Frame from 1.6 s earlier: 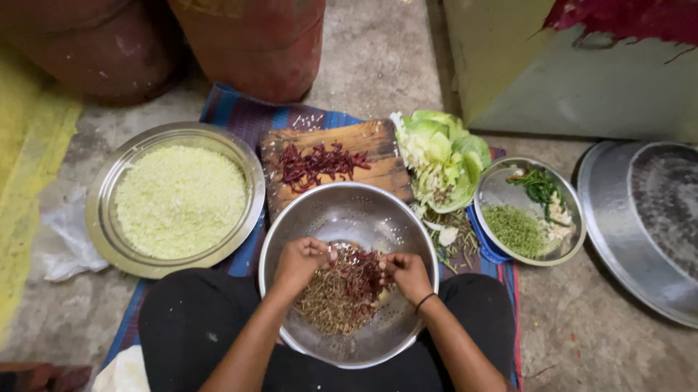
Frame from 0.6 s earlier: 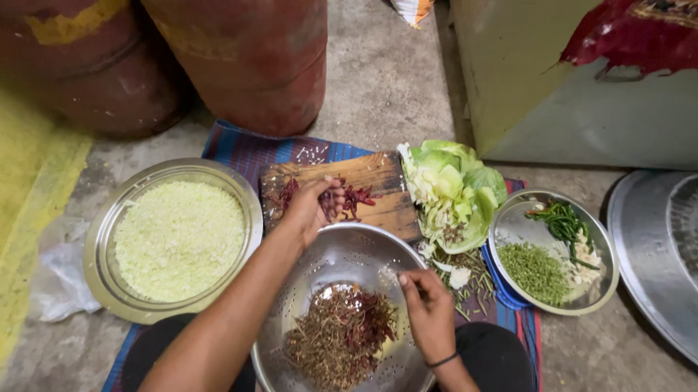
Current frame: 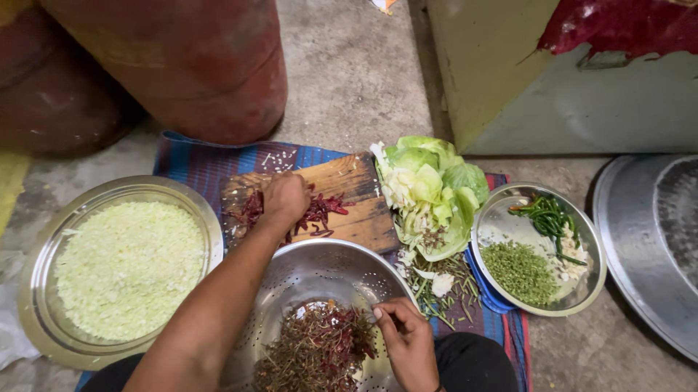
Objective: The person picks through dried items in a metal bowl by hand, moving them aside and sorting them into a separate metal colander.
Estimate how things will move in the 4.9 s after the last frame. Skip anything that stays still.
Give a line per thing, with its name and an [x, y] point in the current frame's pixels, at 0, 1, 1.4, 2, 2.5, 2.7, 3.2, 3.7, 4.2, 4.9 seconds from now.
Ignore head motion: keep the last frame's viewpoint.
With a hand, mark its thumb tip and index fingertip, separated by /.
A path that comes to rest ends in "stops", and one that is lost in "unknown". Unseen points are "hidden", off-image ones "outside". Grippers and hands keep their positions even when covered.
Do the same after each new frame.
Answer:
handful of dried red chilies: hidden hidden hidden hidden [318, 331] [318, 327] [282, 330] [282, 333] [296, 348] [301, 356]
left hand: [309, 193]/[306, 191] [374, 239]/[374, 234] [305, 353]/[315, 334] [298, 337]/[304, 330] [306, 328]/[312, 320] [303, 327]/[309, 317] [284, 328]/[290, 317] [289, 332]/[293, 329] [306, 353]/[302, 350] [310, 343]/[318, 349]
right hand: [379, 312]/[377, 314] [418, 323]/[415, 321] [353, 331]/[341, 319] [360, 327]/[360, 312] [354, 331]/[349, 320] [346, 341]/[337, 328] [354, 340]/[351, 338] [322, 349]/[325, 346] [313, 337]/[316, 347] [327, 326]/[324, 325]

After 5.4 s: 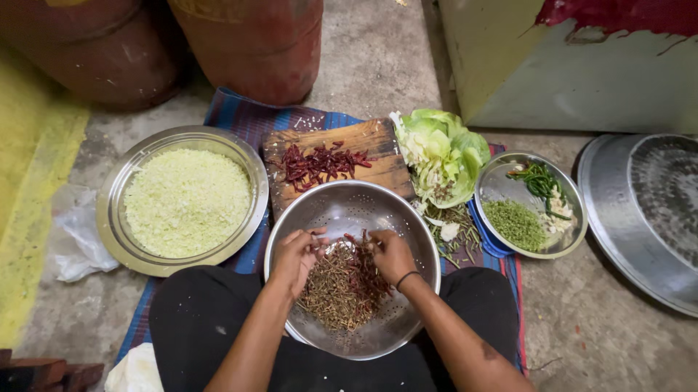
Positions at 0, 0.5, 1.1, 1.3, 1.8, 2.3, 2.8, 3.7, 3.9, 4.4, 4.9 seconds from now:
handful of dried red chilies: [312, 248] [320, 259] [335, 263] [334, 260] [306, 246] [320, 253] [324, 255] stops
left hand: [310, 237]/[315, 237] [326, 247]/[327, 244] [348, 262]/[350, 266] [343, 257]/[344, 259] [306, 230]/[312, 226] [332, 252]/[334, 247] [333, 246]/[334, 245] [327, 252]/[332, 246] [329, 250]/[333, 248] [338, 251]/[338, 249] [333, 247]/[335, 246]
right hand: [372, 246]/[370, 235] [366, 271]/[363, 270] [354, 253]/[354, 254] [355, 242]/[356, 245] [313, 280]/[317, 281] [341, 259]/[337, 261] [340, 254]/[337, 247] [367, 256]/[367, 258] [366, 240]/[371, 240] [352, 248]/[348, 247] [351, 245]/[350, 246]

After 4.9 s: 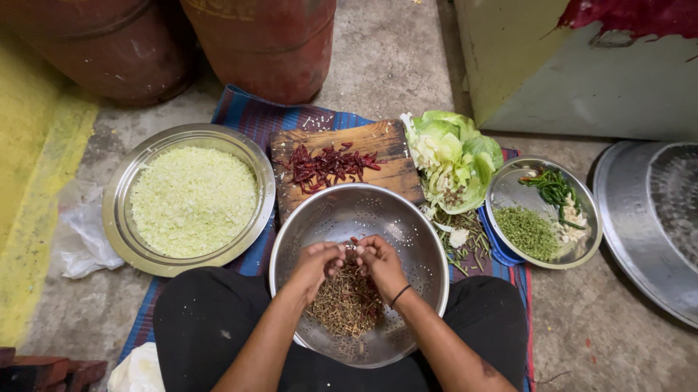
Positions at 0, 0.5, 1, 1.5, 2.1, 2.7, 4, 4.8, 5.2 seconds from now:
handful of dried red chilies: [333, 262] [326, 258] [329, 258] [326, 262] [338, 260] [335, 254] [347, 260] [338, 262] [342, 263]
left hand: [341, 250]/[343, 249] [331, 239]/[333, 241] [335, 245]/[340, 243] [331, 243]/[334, 248] [344, 251]/[348, 250] [355, 253]/[355, 254] [356, 254]/[360, 247] [346, 250]/[352, 244] [352, 253]/[357, 253]
right hand: [360, 249]/[358, 249] [362, 244]/[365, 243] [364, 232]/[358, 234] [380, 274]/[380, 272] [372, 249]/[368, 249] [365, 255]/[364, 250] [364, 255]/[360, 256] [363, 254]/[362, 257] [354, 260]/[358, 265]

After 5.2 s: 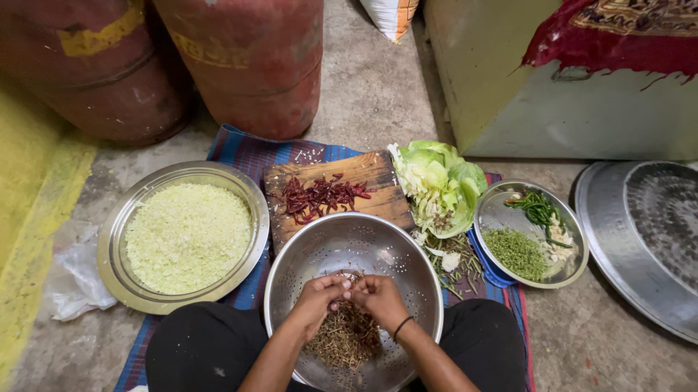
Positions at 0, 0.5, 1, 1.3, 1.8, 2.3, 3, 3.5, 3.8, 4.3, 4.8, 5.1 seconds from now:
handful of dried red chilies: [336, 296] [343, 306] [330, 297] [323, 292] [316, 285] [304, 281] [308, 285] [333, 294] [334, 293] [332, 288] [317, 284] [322, 291]
left hand: [346, 285]/[350, 285] [357, 309]/[356, 315] [340, 281]/[347, 277] [332, 275]/[337, 276] [321, 267]/[324, 269] [306, 259]/[310, 258] [308, 264]/[316, 263] [351, 294]/[351, 290] [345, 284]/[345, 284] [345, 279]/[343, 279] [318, 267]/[323, 260] [328, 273]/[330, 279]
right hand: [348, 292]/[352, 297] [365, 300]/[363, 304] [455, 248]/[457, 244] [388, 317]/[369, 289] [371, 288]/[368, 277] [377, 272]/[368, 256] [349, 301]/[352, 303] [372, 290]/[365, 288] [359, 288]/[355, 288] [352, 273]/[348, 279] [346, 299]/[341, 293] [347, 311]/[344, 305]

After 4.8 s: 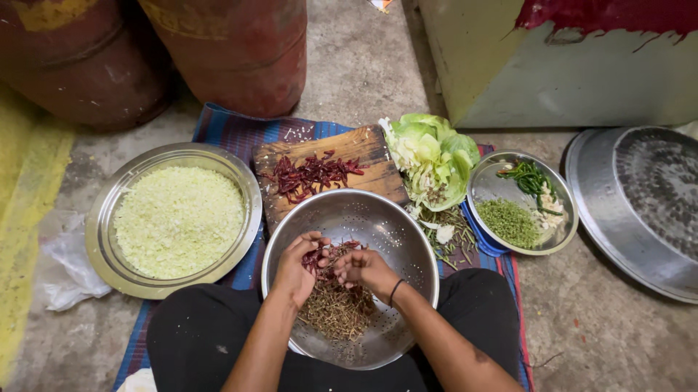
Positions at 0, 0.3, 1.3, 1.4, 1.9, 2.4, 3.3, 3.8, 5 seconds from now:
handful of dried red chilies: [313, 259] [319, 267] [317, 265] [315, 259] [308, 260] [335, 279] [325, 270] stops
left hand: [313, 243]/[318, 235] [324, 249]/[326, 254] [320, 241]/[325, 245] [312, 239]/[320, 242] [309, 239]/[314, 240] [351, 268]/[356, 264] [332, 257]/[341, 254] [324, 247]/[329, 250] [329, 255]/[337, 250]
right hand: [343, 273]/[337, 267] [344, 285]/[341, 280] [351, 241]/[346, 242] [348, 252]/[344, 257] [337, 291]/[334, 290] [362, 266]/[362, 262] [378, 269]/[375, 263] [362, 248]/[355, 236] [365, 259]/[366, 248]

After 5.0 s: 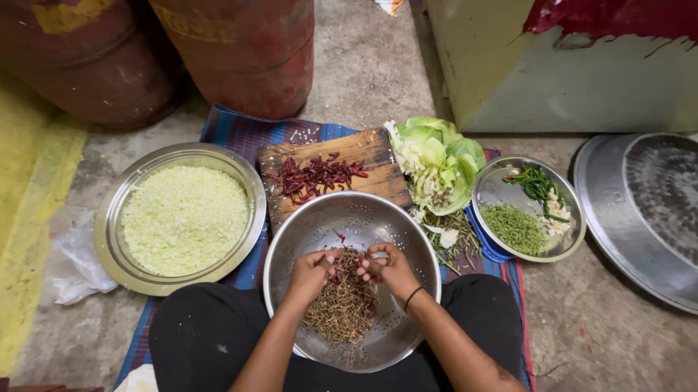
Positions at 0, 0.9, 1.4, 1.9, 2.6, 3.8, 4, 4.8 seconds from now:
handful of dried red chilies: [326, 269] [334, 277] [341, 282] [343, 285] [330, 274] [342, 283] [340, 273] [323, 261]
left hand: [332, 257]/[339, 252] [343, 264]/[350, 269] [356, 273]/[359, 276] [357, 281]/[357, 284] [340, 261]/[343, 260] [353, 273]/[355, 283] [353, 261]/[355, 270] [326, 245]/[331, 241]
right hand: [366, 262]/[368, 251] [361, 267]/[357, 265] [367, 255]/[361, 255] [362, 271]/[358, 272] [340, 239]/[346, 233] [368, 266]/[364, 262] [367, 252]/[365, 249] [374, 248]/[369, 244]

